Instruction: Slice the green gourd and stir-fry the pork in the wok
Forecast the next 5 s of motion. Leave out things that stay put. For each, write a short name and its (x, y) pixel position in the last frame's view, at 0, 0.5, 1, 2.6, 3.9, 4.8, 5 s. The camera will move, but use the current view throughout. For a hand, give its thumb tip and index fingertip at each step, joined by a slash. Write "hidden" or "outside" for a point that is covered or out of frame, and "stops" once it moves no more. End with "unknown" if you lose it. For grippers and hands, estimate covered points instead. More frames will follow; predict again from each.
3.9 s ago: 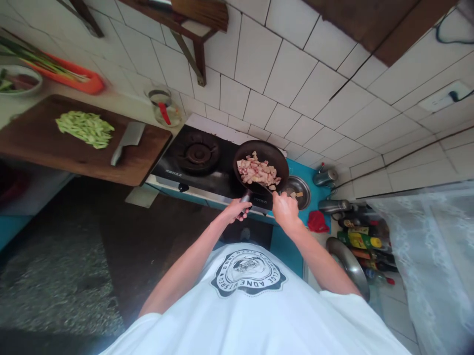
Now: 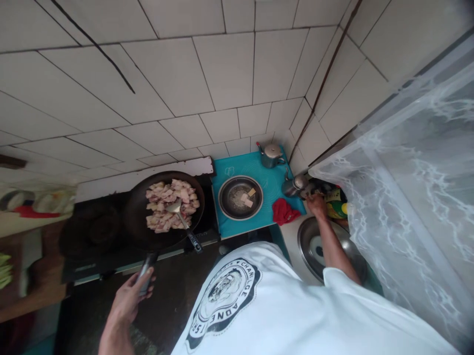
dark wok with metal handle: (165, 208) (166, 208) (166, 208) (161, 212) (133, 233) (137, 230) (139, 229)
steel oil pot with thin spout: (295, 185) (295, 185) (295, 185) (288, 182) (170, 231) (152, 179) (168, 173)
left hand: (155, 269)/(151, 271) (156, 267)/(152, 270) (156, 267)/(153, 268) (155, 269)/(156, 269) (149, 274)/(153, 270) stops
right hand: (303, 196)/(302, 197) (280, 155)/(281, 157) (281, 155)/(283, 157) (291, 188)/(297, 195) (119, 251)/(142, 226) (97, 188)/(131, 173) (126, 178)/(151, 164)

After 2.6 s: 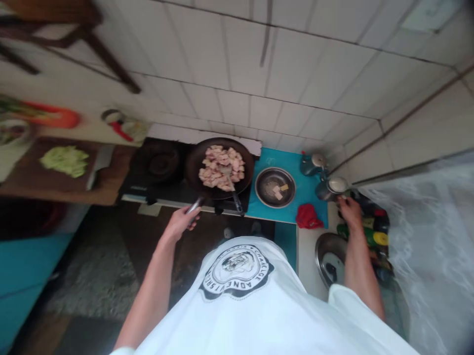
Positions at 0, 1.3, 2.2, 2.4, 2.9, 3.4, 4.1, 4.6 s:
dark wok with metal handle: (220, 168) (200, 174) (203, 173) (204, 173) stops
steel oil pot with thin spout: (331, 188) (227, 185) (227, 139) (240, 139) (267, 159) (266, 191) (268, 157) (234, 142)
right hand: (337, 193)/(338, 202) (206, 179)/(221, 169) (204, 126)/(224, 126) (223, 127)/(240, 125) (253, 148)/(270, 147) (251, 181)/(268, 177) (256, 149)/(269, 148) (218, 135)/(232, 135)

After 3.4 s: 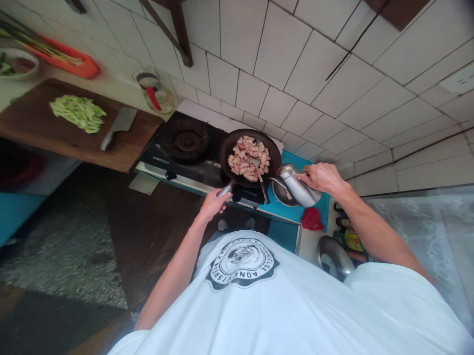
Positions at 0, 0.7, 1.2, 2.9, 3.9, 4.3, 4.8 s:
dark wok with metal handle: (250, 158) (250, 158) (249, 158) (253, 157) (261, 159) (252, 160) (243, 159)
steel oil pot with thin spout: (298, 186) (300, 158) (273, 137) (339, 207) (330, 203) stops
right hand: (297, 174)/(306, 175) (301, 148)/(309, 150) (272, 128)/(280, 130) (352, 210)/(348, 218) (315, 205)/(309, 206) (267, 188)/(270, 178) (288, 192)/(285, 184)

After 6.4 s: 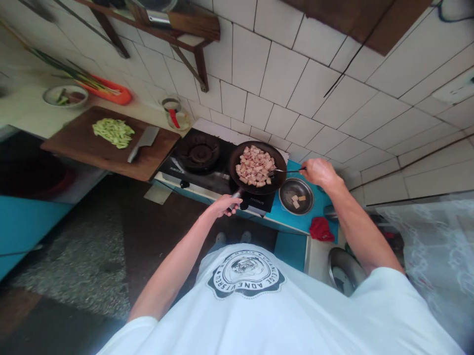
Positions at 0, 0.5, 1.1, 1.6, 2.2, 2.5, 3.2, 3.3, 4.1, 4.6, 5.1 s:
slotted metal spatula: (286, 171) (286, 164) (286, 157) (260, 149) (273, 177) (254, 187) (274, 185) (267, 183) (264, 180) (259, 177) (258, 171)

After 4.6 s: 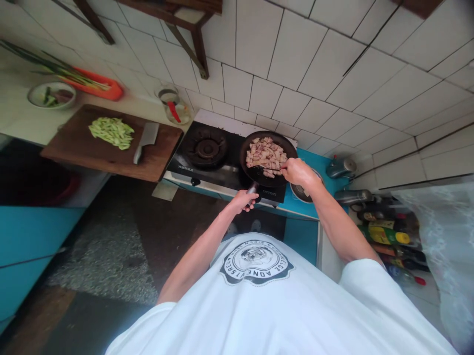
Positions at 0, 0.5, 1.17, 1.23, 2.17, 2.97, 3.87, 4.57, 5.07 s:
slotted metal spatula: (276, 170) (275, 164) (274, 156) (276, 159) (295, 160) (294, 155) (289, 149) (292, 134) (286, 133)

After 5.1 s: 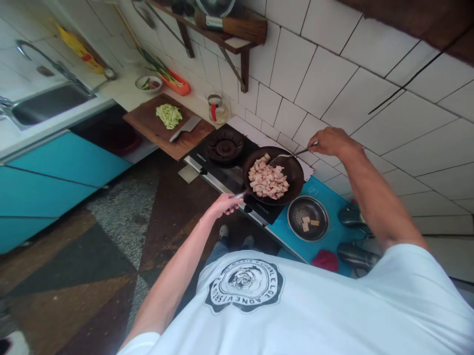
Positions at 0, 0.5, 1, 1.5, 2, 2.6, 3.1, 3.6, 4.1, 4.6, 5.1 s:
slotted metal spatula: (291, 155) (286, 166) (275, 202) (265, 195) (299, 184) (283, 185) (258, 183) (272, 185) (286, 187) (290, 157) (301, 181)
left hand: (245, 200)/(240, 201) (245, 200)/(240, 202) (243, 204)/(238, 203) (244, 204)/(239, 204) (244, 202)/(238, 204) (243, 202)/(236, 205) (244, 203)/(237, 206) (242, 198)/(238, 205) (242, 197)/(238, 204) (235, 194)/(237, 202) (245, 206)/(245, 213)
right hand: (312, 149)/(311, 146) (295, 167)/(294, 164) (291, 215)/(291, 211) (267, 203)/(272, 198) (309, 180)/(313, 188) (300, 196)/(300, 192) (261, 194)/(263, 193) unknown

